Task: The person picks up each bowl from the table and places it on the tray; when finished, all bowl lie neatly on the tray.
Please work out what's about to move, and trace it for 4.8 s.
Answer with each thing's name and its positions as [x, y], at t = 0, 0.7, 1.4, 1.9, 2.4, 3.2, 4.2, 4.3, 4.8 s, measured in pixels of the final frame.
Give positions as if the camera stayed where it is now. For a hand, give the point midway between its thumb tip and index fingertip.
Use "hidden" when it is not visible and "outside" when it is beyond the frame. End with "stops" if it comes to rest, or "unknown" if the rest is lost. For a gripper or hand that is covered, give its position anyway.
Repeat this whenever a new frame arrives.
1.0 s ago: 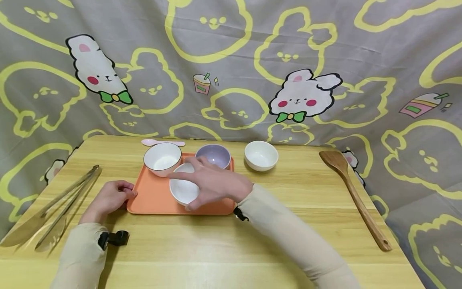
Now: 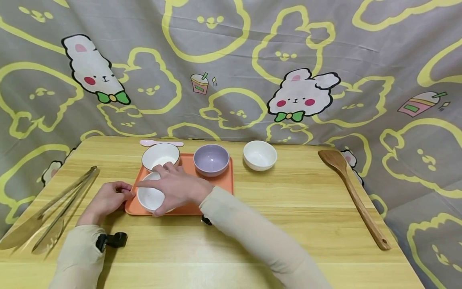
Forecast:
right hand: [142, 201] [138, 203] [137, 203] [156, 197] [180, 197] [208, 205] [242, 204] [246, 200] [250, 193]

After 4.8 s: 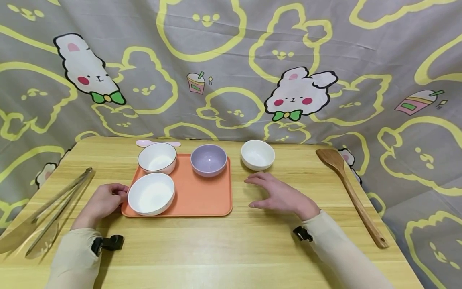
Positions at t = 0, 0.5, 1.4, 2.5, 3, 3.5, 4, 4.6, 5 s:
small white textured bowl: [258, 156] [258, 156] [258, 156] [258, 155] [260, 162] [263, 174] [263, 186] [258, 196] [249, 200]
right hand: [248, 194] [252, 180] [247, 164] [246, 153] [248, 163] [251, 177] [252, 192] [246, 204] [238, 209]

